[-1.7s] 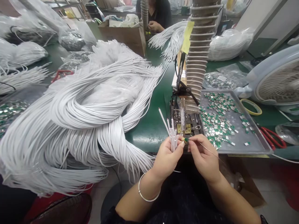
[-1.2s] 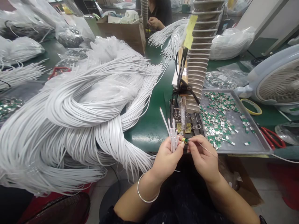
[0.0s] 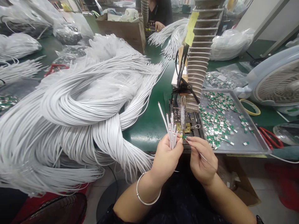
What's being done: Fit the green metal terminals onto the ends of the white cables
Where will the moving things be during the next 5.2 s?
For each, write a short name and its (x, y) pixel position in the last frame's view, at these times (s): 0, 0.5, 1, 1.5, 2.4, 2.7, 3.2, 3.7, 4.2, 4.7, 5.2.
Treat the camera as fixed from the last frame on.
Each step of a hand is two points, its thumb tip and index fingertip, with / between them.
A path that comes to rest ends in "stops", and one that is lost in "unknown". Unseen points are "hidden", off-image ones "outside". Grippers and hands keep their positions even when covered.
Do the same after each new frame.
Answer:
bunch of white cables: (172, 135) (173, 135) (174, 136) (173, 138) (172, 141) (172, 138) (173, 135) (173, 135) (175, 142) (166, 143) (169, 144)
thin solder wire: (202, 156) (202, 156) (202, 157) (202, 156) (203, 155) (203, 154) (204, 153) (204, 153) (203, 156) (208, 161) (231, 138)
green metal terminal: (185, 136) (185, 136) (186, 136) (184, 139) (182, 143) (181, 138) (182, 134) (183, 134) (183, 141) (191, 155) (194, 167)
left hand: (184, 139)/(182, 138) (184, 138)/(184, 139) (182, 139)/(183, 139) (182, 140)/(182, 141) (182, 146)/(181, 150) (181, 142)/(180, 145) (182, 139)/(181, 141) (182, 139)/(182, 140) (183, 145)/(183, 148) (177, 144)/(180, 154) (177, 157)/(177, 153)
right hand: (193, 147)/(187, 144) (192, 147)/(186, 142) (192, 147)/(186, 142) (193, 149)/(188, 143) (194, 150)/(191, 138) (192, 147)/(187, 145) (192, 146)/(187, 143) (191, 145)/(186, 142) (192, 149)/(186, 146) (198, 156)/(193, 152) (214, 132)/(210, 130)

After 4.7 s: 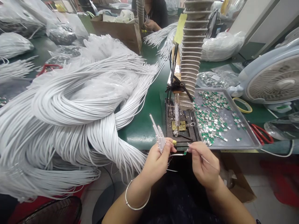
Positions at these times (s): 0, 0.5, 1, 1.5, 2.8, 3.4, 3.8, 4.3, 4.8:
bunch of white cables: (161, 141) (164, 142) (164, 146) (167, 148) (168, 141) (169, 141) (168, 138) (168, 134) (169, 133)
thin solder wire: (202, 156) (224, 135) (224, 134) (223, 143) (202, 152) (201, 152) (202, 156) (199, 154) (197, 153)
green metal terminal: (186, 151) (188, 163) (190, 169) (191, 172) (186, 166) (186, 168) (187, 169) (188, 166) (189, 165)
green metal terminal: hidden hidden hidden (204, 135) (181, 143) (181, 143) (179, 139) (181, 136) (181, 135)
left hand: (172, 142)/(175, 152) (172, 154)/(173, 151) (172, 156)/(172, 155) (171, 160)/(173, 157) (180, 144)/(178, 144) (180, 145)/(179, 143) (177, 142)/(177, 141) (177, 138)/(178, 137) (176, 137)/(178, 135)
right hand: (193, 152)/(187, 148) (209, 129)/(205, 128) (212, 129)/(207, 127) (208, 137)/(204, 135) (185, 147)/(183, 145) (185, 147)/(183, 145) (194, 149)/(190, 138) (190, 147)/(184, 143) (187, 145)/(181, 140)

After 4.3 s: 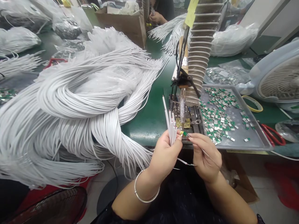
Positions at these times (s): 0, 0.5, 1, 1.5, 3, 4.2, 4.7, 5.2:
thin solder wire: (205, 152) (203, 151) (201, 150) (201, 150) (203, 150) (204, 151) (205, 146) (203, 145)
green metal terminal: (192, 165) (193, 163) (192, 162) (191, 163) (189, 168) (185, 169) (184, 163) (183, 160)
left hand: (181, 136)/(182, 134) (180, 135)/(182, 132) (180, 133)/(182, 131) (180, 134)/(181, 131) (181, 137)/(181, 135) (183, 140)/(183, 142) (180, 138)/(180, 141) (180, 135)/(179, 138)
right hand: (195, 145)/(189, 141) (192, 142)/(186, 137) (190, 141)/(184, 136) (190, 141)/(184, 135) (193, 143)/(187, 137) (196, 145)/(198, 131) (193, 140)/(189, 138) (191, 137)/(186, 135)

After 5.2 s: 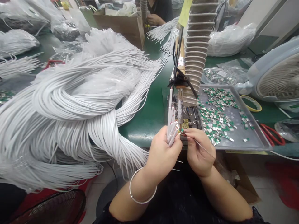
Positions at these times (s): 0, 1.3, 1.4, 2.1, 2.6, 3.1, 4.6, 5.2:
bunch of white cables: (172, 131) (168, 133) (168, 133) (166, 130) (166, 128) (165, 128) (163, 150) (166, 146)
thin solder wire: (201, 146) (201, 147) (201, 147) (200, 146) (200, 145) (200, 145) (218, 160) (227, 135)
green metal terminal: (181, 162) (180, 167) (180, 169) (181, 166) (180, 164) (179, 165) (179, 177) (179, 174)
green metal terminal: (182, 131) (182, 133) (182, 133) (182, 133) (183, 131) (182, 131) (191, 174) (191, 167)
left hand: (177, 136)/(177, 139) (178, 136)/(180, 140) (178, 136)/(180, 141) (178, 133)/(178, 135) (177, 133)/(177, 136) (178, 134)/(177, 137) (172, 164)/(168, 160) (174, 156)/(175, 154)
right hand: (189, 138)/(184, 136) (190, 140)/(185, 139) (190, 140)/(185, 139) (189, 137)/(183, 137) (188, 137)/(184, 135) (187, 137)/(183, 135) (212, 155)/(203, 154) (208, 126)/(208, 124)

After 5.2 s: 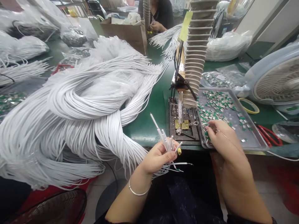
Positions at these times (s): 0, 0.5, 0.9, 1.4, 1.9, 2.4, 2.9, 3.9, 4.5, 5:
bunch of white cables: (167, 144) (170, 143) (170, 145) (173, 145) (173, 144) (171, 144) (171, 144) (169, 140) stops
thin solder wire: (225, 136) (227, 138) (213, 153) (208, 156) (204, 155) (202, 155) (203, 153) stops
green metal terminal: hidden hidden (195, 148) (190, 148) (184, 148) (183, 149) (184, 151) (183, 141) stops
left hand: (175, 153)/(176, 153) (175, 152)/(177, 152) (179, 152)/(181, 156) (181, 150)/(184, 152) (185, 149)/(181, 151) (183, 146)/(181, 149) (185, 148)/(180, 152) (184, 141)/(181, 142) (185, 142)/(182, 141) (182, 141)/(180, 140)
right hand: (207, 127)/(207, 125) (212, 128)/(209, 128) (199, 147)/(194, 147) (191, 148)/(189, 153) (187, 146)/(186, 152) (185, 147)/(182, 149) (186, 146)/(186, 152) (188, 142)/(184, 140) (188, 143)/(186, 140) (194, 147)/(190, 138)

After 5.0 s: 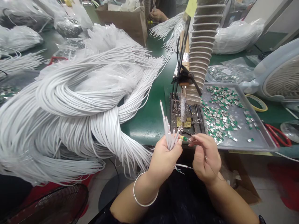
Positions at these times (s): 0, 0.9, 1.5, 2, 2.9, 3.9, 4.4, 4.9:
bunch of white cables: (170, 137) (171, 133) (170, 130) (170, 129) (170, 131) (170, 130) (169, 128) (168, 126)
thin solder wire: (205, 152) (204, 154) (204, 153) (203, 152) (201, 143) (204, 149) stops
green metal terminal: (191, 168) (192, 163) (189, 160) (189, 159) (187, 160) (183, 160) (182, 156) (182, 155)
green metal terminal: (185, 139) (186, 133) (185, 131) (186, 130) (186, 133) (184, 132) (183, 130) (182, 128)
left hand: (184, 140)/(182, 139) (183, 134)/(183, 134) (182, 133)/(181, 131) (180, 130)/(181, 129) (182, 133)/(181, 133) (183, 137)/(183, 138) (182, 133)/(182, 135) (181, 132)/(181, 134)
right hand: (197, 148)/(193, 137) (194, 145)/(190, 141) (192, 142)/(187, 138) (191, 141)/(187, 136) (194, 142)/(189, 135) (195, 143)/(190, 138) (191, 142)/(186, 138) (190, 141)/(186, 136)

